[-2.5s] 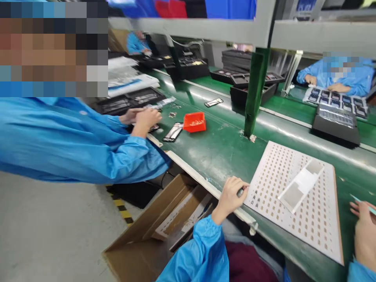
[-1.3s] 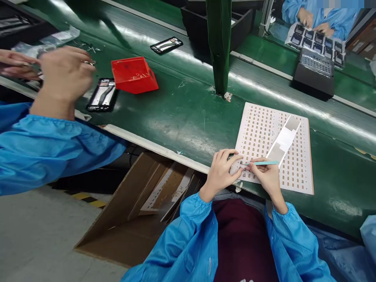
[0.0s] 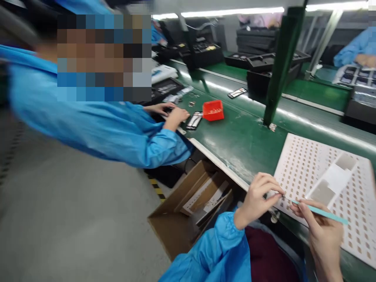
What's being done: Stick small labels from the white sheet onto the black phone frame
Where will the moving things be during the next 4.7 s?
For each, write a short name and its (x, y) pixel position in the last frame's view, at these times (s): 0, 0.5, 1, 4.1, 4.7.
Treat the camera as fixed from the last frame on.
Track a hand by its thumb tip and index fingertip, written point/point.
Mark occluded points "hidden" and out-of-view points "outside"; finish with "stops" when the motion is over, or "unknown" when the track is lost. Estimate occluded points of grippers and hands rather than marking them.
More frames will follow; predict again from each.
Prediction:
teal tweezers: (320, 212) (317, 215) (314, 218) (344, 205) (343, 177)
black phone frame: (194, 121) (194, 121) (194, 121) (251, 136) (291, 197)
white label backing strip: (332, 183) (332, 183) (332, 183) (327, 180) (332, 174)
left hand: (283, 194)/(284, 195) (280, 192)/(283, 191) (279, 189)/(281, 191) (259, 133)/(252, 130) (297, 192)/(308, 203)

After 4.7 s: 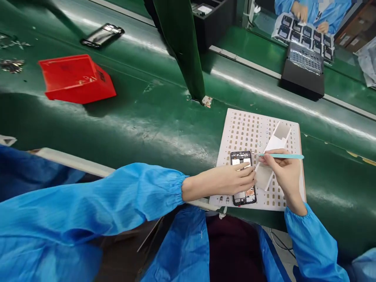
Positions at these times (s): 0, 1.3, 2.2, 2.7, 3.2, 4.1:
teal tweezers: (282, 156) (289, 161) (267, 166) (266, 165) (282, 172) (298, 170)
black phone frame: (243, 178) (239, 178) (236, 181) stops
left hand: (243, 181)/(255, 187) (246, 181)/(237, 155) (231, 166)/(242, 160) (230, 166)/(242, 160) (230, 164)/(244, 159) (254, 149)/(259, 146)
right hand: (264, 155)/(266, 155) (272, 154)/(273, 154) (252, 161)/(253, 162) (252, 161)/(253, 163) (267, 167)/(268, 168) (285, 164)/(283, 165)

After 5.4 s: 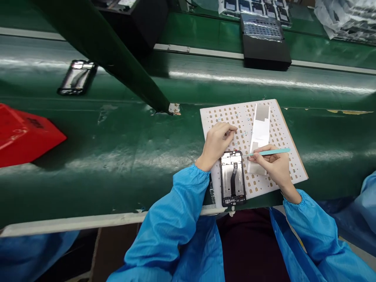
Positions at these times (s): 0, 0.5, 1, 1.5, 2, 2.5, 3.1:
teal tweezers: (270, 152) (255, 147) (254, 147) (256, 148) (253, 151) (252, 155) (252, 154)
left hand: (233, 131)/(236, 134) (222, 148)/(230, 147) (222, 154)/(233, 151) stops
right hand: (254, 153)/(255, 153) (239, 150)/(242, 149) (239, 150)/(242, 149) (240, 151)/(242, 150) (240, 153)/(239, 154) stops

